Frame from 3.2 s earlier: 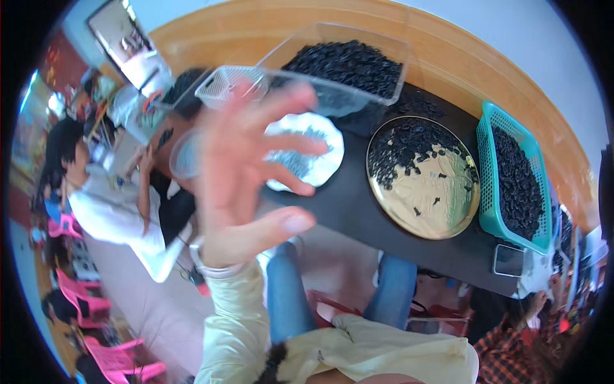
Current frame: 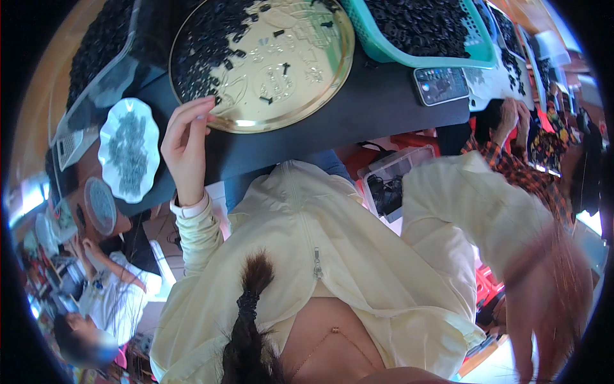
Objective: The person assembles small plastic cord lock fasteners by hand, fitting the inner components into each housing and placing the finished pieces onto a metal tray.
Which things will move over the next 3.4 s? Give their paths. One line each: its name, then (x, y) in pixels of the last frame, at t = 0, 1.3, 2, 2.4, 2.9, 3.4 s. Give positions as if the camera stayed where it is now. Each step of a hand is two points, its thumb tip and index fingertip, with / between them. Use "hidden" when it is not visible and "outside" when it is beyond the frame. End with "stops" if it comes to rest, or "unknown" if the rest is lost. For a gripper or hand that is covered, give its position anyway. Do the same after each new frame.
left hand: (200, 114)/(209, 106) (257, 47)/(257, 39) (251, 36)/(249, 26) (255, 39)/(256, 27) (255, 43)/(256, 33) (243, 38)/(240, 30)

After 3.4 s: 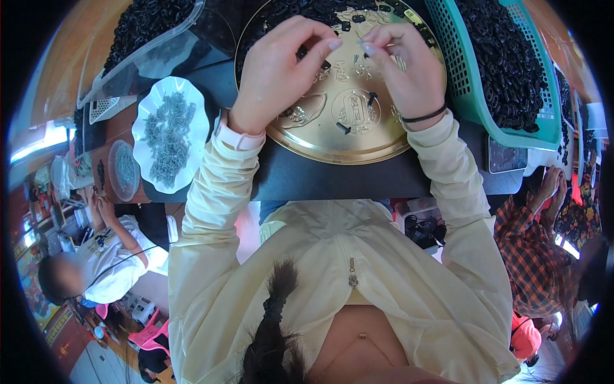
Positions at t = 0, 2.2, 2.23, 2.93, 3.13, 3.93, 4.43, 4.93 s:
small black plastic plunger: hidden hidden hidden hidden hidden (382, 30) (361, 44) (367, 44)
left hand: (333, 48)/(331, 37) (339, 65)/(342, 56) (340, 65)/(342, 56) (315, 68)/(317, 54) (318, 62)/(318, 51) (351, 63)/(349, 54) (348, 57)/(348, 45) (347, 57)/(348, 47)
right hand: (366, 51)/(375, 42) (354, 68)/(346, 61) (355, 69)/(347, 60) (370, 57)/(364, 50) (363, 59)/(357, 45) (385, 37)/(381, 28) (365, 51)/(361, 44) (366, 51)/(365, 43)

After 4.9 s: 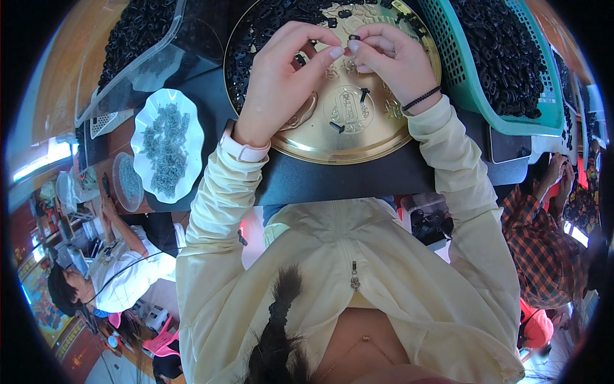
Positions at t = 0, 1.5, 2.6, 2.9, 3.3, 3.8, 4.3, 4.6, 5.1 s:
small black plastic plunger: (354, 39) (349, 57) (342, 47) stops
tiny metal spring: (343, 49) (336, 49) (323, 37) (326, 39) (334, 45) stops
left hand: (334, 55)/(334, 45) (329, 55)/(327, 45) (311, 40)/(315, 37) (321, 45)/(320, 38) (326, 48)/(324, 43) (326, 48)/(326, 44) (324, 45)/(326, 39) (326, 49)/(330, 43) (329, 50)/(330, 46)
right hand: (353, 47)/(353, 39) (349, 46)/(337, 54) (350, 52)/(344, 37) (353, 49)/(342, 32) (354, 51)/(345, 30) (352, 53)/(346, 31) (352, 52)/(346, 30) (351, 54)/(346, 31) (352, 51)/(342, 37)

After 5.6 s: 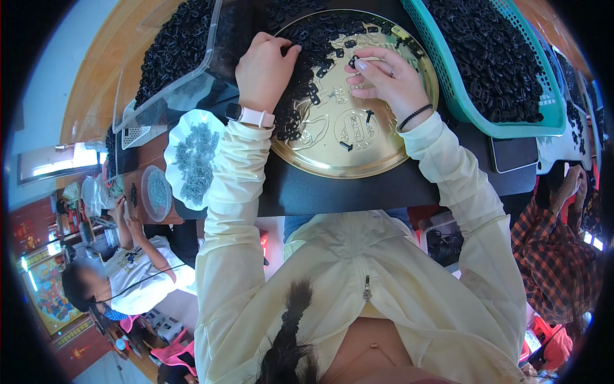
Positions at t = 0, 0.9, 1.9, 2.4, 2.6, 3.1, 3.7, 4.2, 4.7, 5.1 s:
small black plastic plunger: (354, 62) (350, 63) (345, 67) (345, 74) (345, 74) hidden hidden hidden hidden hidden
black oval cord lock housing: hidden (332, 64) (336, 66) (339, 73) (341, 73) hidden hidden hidden hidden hidden
left hand: (297, 49)/(287, 45) (321, 69)/(327, 54) (331, 72)/(331, 51) (325, 78)/(333, 63) (329, 79)/(335, 62) (298, 49)/(305, 48) (325, 68)/(328, 58) (332, 64)/(333, 57) (344, 68)/(343, 58) (344, 70)/(340, 61)
right hand: (360, 63)/(354, 54) (358, 68)/(351, 54) (355, 73)/(347, 59) (348, 80)/(333, 56) (349, 78)/(333, 58) (402, 25)/(378, 11) (360, 78)/(359, 68) (360, 66)/(359, 60) (365, 59)/(364, 51) (362, 61)/(362, 54)

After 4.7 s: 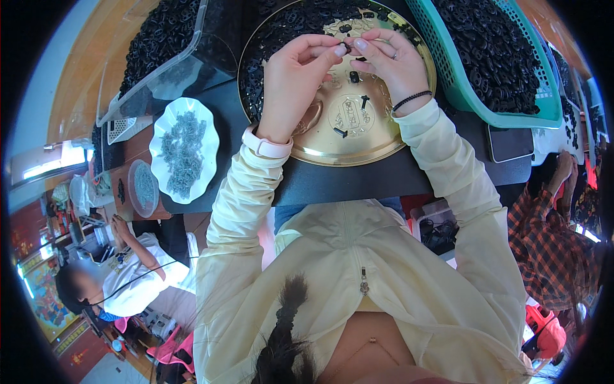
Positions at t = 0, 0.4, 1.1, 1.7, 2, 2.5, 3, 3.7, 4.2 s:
small black plastic plunger: (345, 48) (344, 50) (347, 45) (366, 38) (366, 34) (353, 39) (351, 43) stops
black oval cord lock housing: hidden hidden hidden hidden hidden (320, 33) (331, 40) (338, 45) (345, 46)
left hand: (340, 52)/(338, 42) (340, 54)/(336, 45) (338, 48)/(337, 41) (301, 24)/(299, 15) (298, 30)/(295, 21) (316, 43)/(316, 28) (326, 50)/(325, 35) (331, 53)/(333, 38) (330, 55)/(336, 40)
right hand: (362, 44)/(360, 36) (359, 45)/(358, 39) (356, 47)/(347, 35) (369, 38)/(363, 27) (368, 39)/(368, 28) (358, 47)/(352, 35) (356, 51)/(350, 37) (352, 55)/(346, 40) (350, 60)/(343, 35)

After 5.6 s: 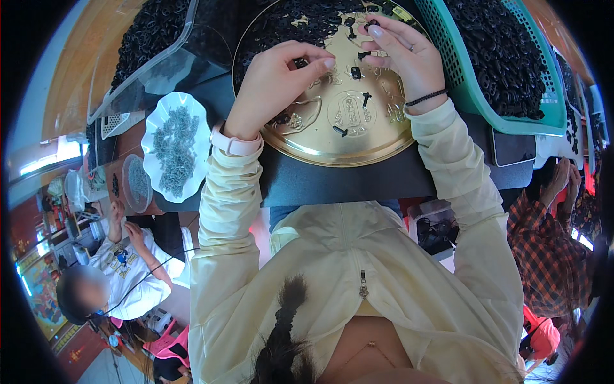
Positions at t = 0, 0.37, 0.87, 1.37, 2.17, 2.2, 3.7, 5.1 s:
small black plastic plunger: (371, 26) (364, 31) (351, 41) (348, 49) (361, 36) (359, 35) (345, 46) hidden
black oval cord lock housing: hidden (326, 81) (326, 81) (326, 81) (326, 80) (325, 80) (335, 44) hidden
left hand: (326, 62)/(322, 56) (315, 51)/(315, 46) (337, 49)/(331, 40) (339, 56)/(332, 45) (323, 79)/(323, 67) (324, 82)/(324, 70) (320, 49)/(327, 36) (316, 37)/(317, 28)
right hand: (377, 31)/(368, 19) (367, 37)/(360, 24) (359, 48)/(354, 34) (354, 55)/(352, 43) (367, 41)/(360, 29) (366, 41)/(359, 30) (352, 56)/(339, 31) (416, 11)/outside

